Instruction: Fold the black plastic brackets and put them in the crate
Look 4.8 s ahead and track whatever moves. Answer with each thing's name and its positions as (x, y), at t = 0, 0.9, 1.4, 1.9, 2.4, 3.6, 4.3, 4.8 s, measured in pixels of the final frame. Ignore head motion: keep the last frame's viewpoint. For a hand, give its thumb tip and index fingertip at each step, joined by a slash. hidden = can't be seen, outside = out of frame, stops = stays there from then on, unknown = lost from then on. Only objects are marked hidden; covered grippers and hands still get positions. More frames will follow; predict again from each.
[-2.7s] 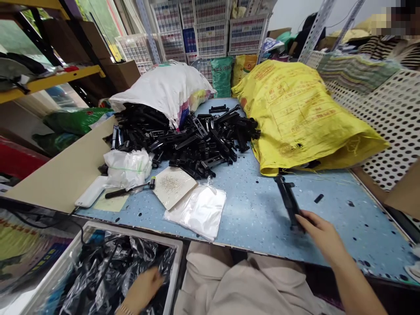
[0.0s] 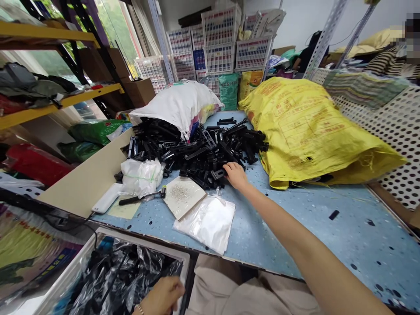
black plastic bracket: (227, 170) (274, 195) (269, 212) (305, 221) stops
black plastic bracket: hidden hidden hidden (250, 170) (269, 197) (277, 211) stops
black plastic bracket: hidden hidden hidden hidden hidden (257, 181) (248, 202) (257, 227)
right hand: (226, 176)/(222, 169) (268, 213)/(263, 217) (256, 179)/(253, 183) (255, 180)/(257, 186) (265, 194)/(263, 196) (266, 188)/(270, 200) (259, 222)/(259, 227) (235, 171)/(240, 175)

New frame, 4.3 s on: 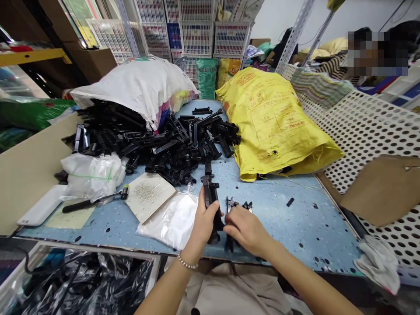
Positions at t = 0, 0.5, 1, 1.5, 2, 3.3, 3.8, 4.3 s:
black plastic bracket: (211, 206) (223, 225) (229, 209) stops
black plastic bracket: hidden (207, 165) (213, 198) (203, 207) (218, 229) (225, 207) stops
black plastic bracket: hidden hidden hidden hidden (211, 152) hidden (207, 228) (214, 218)
left hand: (219, 202)/(211, 187) (224, 220)/(218, 203) (224, 195)/(219, 193) (208, 197)/(207, 193) (212, 218)/(205, 204) unknown
right hand: (226, 219)/(226, 224) (206, 165)/(211, 169) (233, 201)/(232, 208) (215, 219)/(218, 222) (215, 164)/(217, 166) (224, 207)/(224, 219) (250, 222)/(252, 208) (224, 248)/(222, 223)

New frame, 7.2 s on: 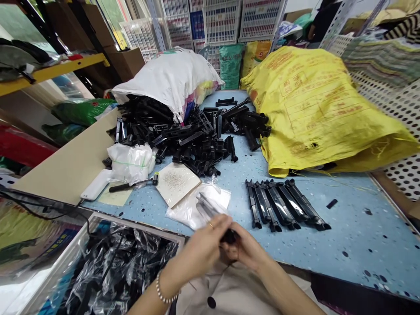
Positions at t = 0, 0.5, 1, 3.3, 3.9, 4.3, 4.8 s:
black plastic bracket: (262, 205) (262, 205) (262, 205) (266, 207) (259, 208) (232, 192) (228, 230)
right hand: (226, 222)/(220, 234) (256, 211)/(255, 203) (261, 214)/(258, 202) (273, 216)/(273, 208) (260, 214)/(257, 208) (232, 199)/(232, 199) (235, 236)/(230, 241)

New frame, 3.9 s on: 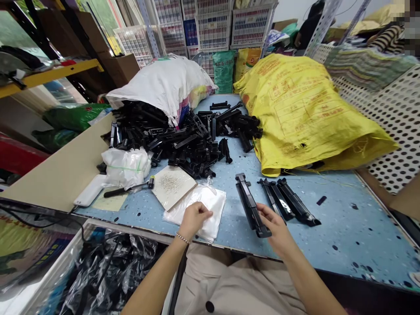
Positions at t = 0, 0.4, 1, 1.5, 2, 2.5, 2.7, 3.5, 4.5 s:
black plastic bracket: (299, 202) (299, 202) (299, 202) (299, 202) (299, 202) (299, 202) (299, 202) (299, 202) (271, 201)
black plastic bracket: (278, 199) (278, 199) (278, 199) (278, 199) (272, 200) (258, 206) (239, 190) (221, 229) hidden
black plastic bracket: (251, 206) (225, 192) (222, 229) (160, 290) hidden hidden hidden hidden hidden
clear plastic bag: (205, 210) (203, 212) (198, 210) (163, 277) hidden hidden hidden hidden hidden
left hand: (209, 213)/(207, 218) (199, 212)/(204, 213) (195, 222)/(208, 201) (156, 306)/(179, 287) unknown
right hand: (254, 213)/(251, 207) (226, 199)/(227, 199) (230, 235)/(226, 241) (231, 241)/(222, 226) (280, 212)/(282, 210) (260, 216)/(256, 213) (243, 205)/(239, 206) (227, 235)/(222, 241) (280, 206)/(267, 200)

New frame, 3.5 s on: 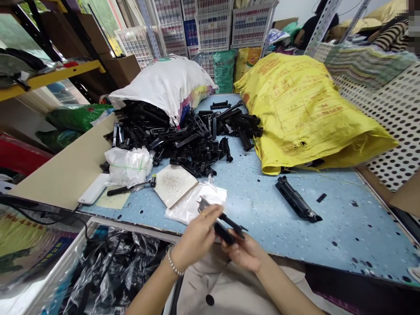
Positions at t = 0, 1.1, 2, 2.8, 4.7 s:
black plastic bracket: (297, 199) (271, 198) (232, 184) (207, 211) hidden
clear plastic bag: hidden (199, 209) (205, 210) (207, 204) hidden
left hand: (209, 228)/(224, 209) (182, 260)/(179, 270) (210, 210)/(209, 213) (217, 247)/(232, 221) (219, 217)/(224, 217)
right hand: (228, 231)/(223, 236) (280, 203)/(267, 197) (234, 196)/(231, 198) (218, 220)/(219, 223) (242, 170)/(238, 181)

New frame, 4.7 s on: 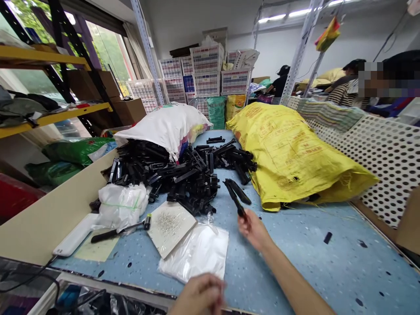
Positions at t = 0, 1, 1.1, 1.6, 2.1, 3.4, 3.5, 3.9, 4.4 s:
black plastic bracket: (237, 196) (276, 249) (267, 244) (292, 256) stops
black plastic bracket: hidden hidden hidden (245, 168) (260, 220) (273, 257) stops
black plastic bracket: hidden hidden hidden hidden hidden (240, 211) (242, 218) (249, 237) (236, 249)
left hand: (223, 271)/(228, 269) (247, 232)/(247, 240) (244, 230)/(245, 237) (261, 243)/(253, 227) (257, 226)/(240, 208) (235, 209)/(231, 203) (240, 211)/(232, 204) (243, 222)/(237, 215) (235, 231)/(230, 227)
right hand: (242, 209)/(239, 220) (262, 285)/(259, 281) (255, 269)/(255, 269) (244, 181)/(242, 176) (257, 209)/(254, 209) (261, 223)/(257, 218) (266, 235)/(260, 230) (255, 224)/(251, 230) (242, 216)/(242, 222)

